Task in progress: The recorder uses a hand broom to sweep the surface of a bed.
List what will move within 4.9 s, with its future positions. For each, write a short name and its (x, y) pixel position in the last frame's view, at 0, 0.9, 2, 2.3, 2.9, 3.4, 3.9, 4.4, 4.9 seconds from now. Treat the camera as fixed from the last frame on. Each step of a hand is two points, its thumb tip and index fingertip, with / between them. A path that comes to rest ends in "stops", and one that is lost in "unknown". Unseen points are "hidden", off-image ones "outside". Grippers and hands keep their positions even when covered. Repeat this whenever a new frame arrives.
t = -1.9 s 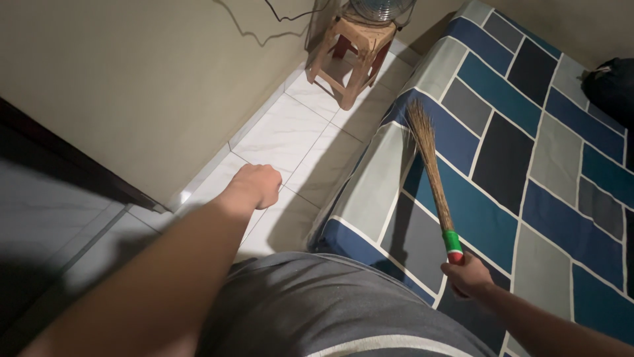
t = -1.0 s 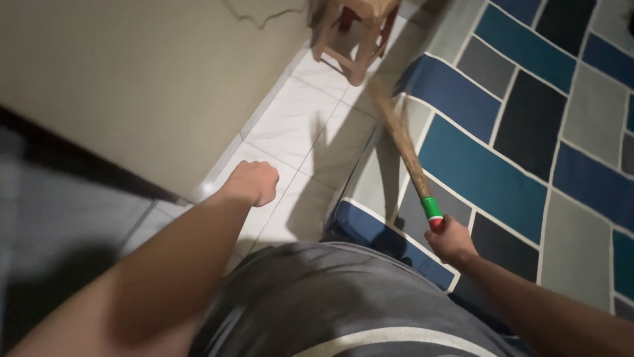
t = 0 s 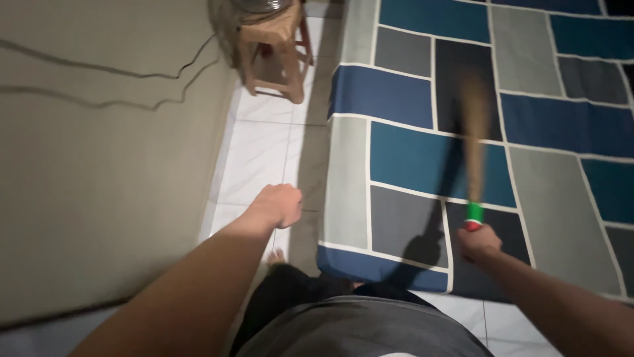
stick hand broom with green and red handle: (474, 161) (407, 141) (503, 82) (494, 82) (500, 6) (537, 46) (531, 47) (545, 67) (531, 65)
left hand: (293, 207)/(290, 210) (216, 119)/(219, 124) outside/(347, 3) outside outside outside outside outside outside
right hand: (457, 232)/(473, 232) (366, 199)/(379, 214) (449, 104)/(436, 123) (421, 100)/(420, 112) (444, 39)/(453, 50) (463, 57)/(464, 72) (479, 78)/(484, 87) (475, 84)/(469, 94) (468, 95)/(476, 109)

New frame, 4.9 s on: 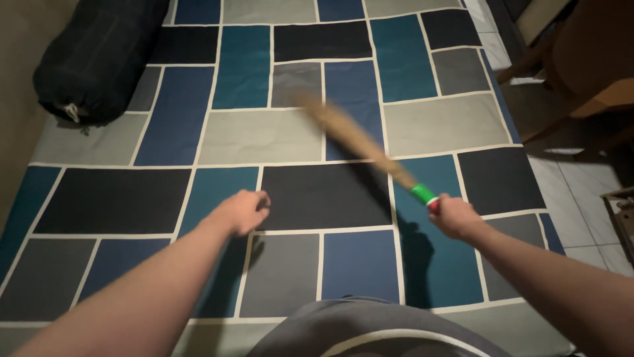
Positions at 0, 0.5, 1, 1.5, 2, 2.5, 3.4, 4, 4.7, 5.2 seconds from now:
stick hand broom with green and red handle: (369, 151) (396, 147) (362, 159) (405, 143) (357, 165) (447, 153) (454, 146) (311, 183) (394, 143) (370, 152)
left hand: (266, 210)/(266, 204) (269, 191)/(268, 191) (273, 206)/(274, 205) (257, 198)/(257, 197) (269, 209)/(271, 208) (263, 199)/(266, 199) (260, 208)/(263, 208) (244, 217)/(259, 218) (256, 210)/(272, 203) (249, 211)/(260, 207)
right hand: (430, 217)/(439, 207) (420, 218)/(433, 216) (441, 220)/(447, 209) (422, 220)/(431, 212) (440, 217)/(446, 212) (440, 216)/(452, 216) (459, 220)/(472, 216) (403, 223)/(400, 211) (407, 216)/(414, 210) (435, 208)/(437, 201)

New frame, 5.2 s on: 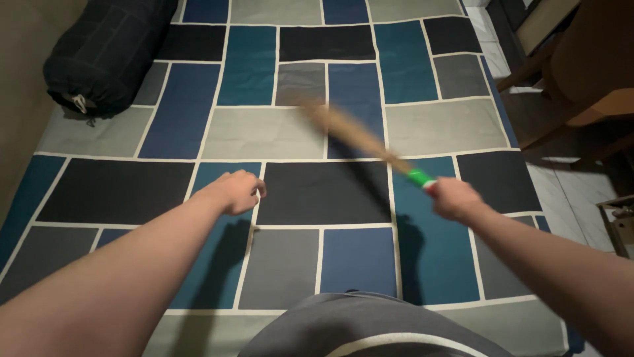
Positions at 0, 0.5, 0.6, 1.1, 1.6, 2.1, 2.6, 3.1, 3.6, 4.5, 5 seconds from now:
stick hand broom with green and red handle: (371, 147) (406, 123) (334, 136) (342, 148) (451, 129) (266, 190) (488, 152) (285, 167) (389, 159) (289, 193) (520, 151)
left hand: (252, 198)/(263, 196) (257, 197)/(263, 197) (261, 196)/(267, 196) (231, 211)/(242, 197) (269, 199)/(278, 163) (236, 220)/(243, 179) (263, 203)/(269, 160) (272, 207)/(279, 166) (242, 223)/(247, 180) (275, 199)/(280, 155) (293, 203)/(305, 161)
right hand: (434, 202)/(436, 196) (421, 208)/(431, 200) (390, 212)/(394, 196) (409, 196)/(413, 190) (458, 206)/(471, 203) (360, 209)/(353, 201) (489, 219)/(505, 220) (379, 207)/(374, 192) (452, 215)/(458, 214) (383, 225)/(376, 214) (520, 219)/(533, 220)

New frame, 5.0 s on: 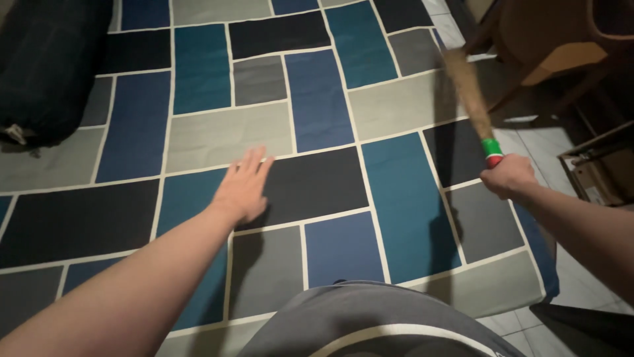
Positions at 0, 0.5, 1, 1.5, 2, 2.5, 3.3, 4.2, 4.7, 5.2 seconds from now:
stick hand broom with green and red handle: (477, 114) (276, 167) (343, 116) (350, 57) (281, 107) (415, 51) (382, 60) (315, 176) (396, 182) (373, 192)
left hand: (264, 201)/(268, 156) (272, 207)/(282, 158) (195, 262)/(192, 210) (218, 167)/(219, 117) (232, 120)/(236, 73) (221, 102)/(222, 56) (213, 110)/(214, 63) (248, 205)/(252, 165) (272, 238)/(278, 197) (259, 249)/(269, 208)
right hand: (486, 179)/(499, 178) (375, 196)/(372, 185) (397, 160)/(404, 164) (389, 124)/(396, 126) (348, 132)/(349, 132) (406, 94)/(413, 104) (405, 101)/(412, 99) (395, 217)/(400, 209) (426, 265)/(437, 248) (437, 273)/(444, 262)

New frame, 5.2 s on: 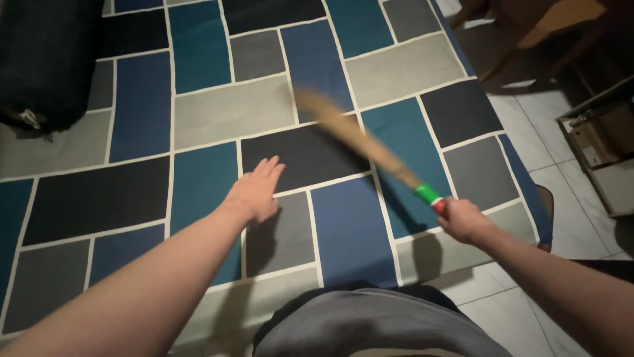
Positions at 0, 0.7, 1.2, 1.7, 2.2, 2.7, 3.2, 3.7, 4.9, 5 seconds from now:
stick hand broom with green and red handle: (374, 151) (296, 173) (399, 106) (298, 156) (411, 109) (314, 139) (360, 130) (350, 133) (350, 193) (378, 186)
left hand: (273, 202)/(280, 165) (267, 191)/(272, 156) (239, 198)/(238, 165) (252, 209)/(250, 175) (251, 221)/(252, 187) (273, 211)/(275, 177) (242, 230)/(242, 197) (278, 218)/(282, 184) (308, 259)/(316, 223) (321, 255)/(327, 219)
right hand: (437, 219)/(443, 209) (380, 215)/(379, 200) (417, 172)/(427, 168) (378, 197)/(381, 186) (434, 180)/(444, 175) (377, 190)/(379, 178) (425, 186)/(431, 178) (396, 199)/(402, 190) (435, 266)/(438, 251) (468, 263)/(471, 249)

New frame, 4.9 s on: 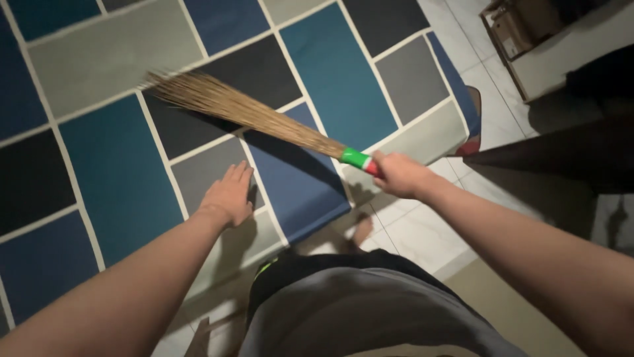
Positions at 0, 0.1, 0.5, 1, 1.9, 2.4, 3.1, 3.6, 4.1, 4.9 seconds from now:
stick hand broom with green and red handle: (277, 125) (308, 112) (426, 95) (446, 103) (414, 41) (415, 32) outside outside outside outside
left hand: (249, 206)/(249, 167) (262, 198)/(260, 159) (357, 176)/(352, 139) (428, 114)/(434, 71) (372, 89)/(367, 51) (376, 87)/(370, 47) (428, 68)/(421, 30) (434, 70)/(422, 34) (433, 74)/(417, 34) (439, 78)/(430, 37)
right hand: (376, 181)/(377, 166) (406, 170)/(408, 157) (482, 168)/(483, 154) (531, 151)/(529, 138) (497, 86)/(499, 74) (490, 79)/(490, 67) (527, 34)/(530, 28) (520, 32)/(520, 22) (505, 17)/(500, 9) (518, 5)/outside

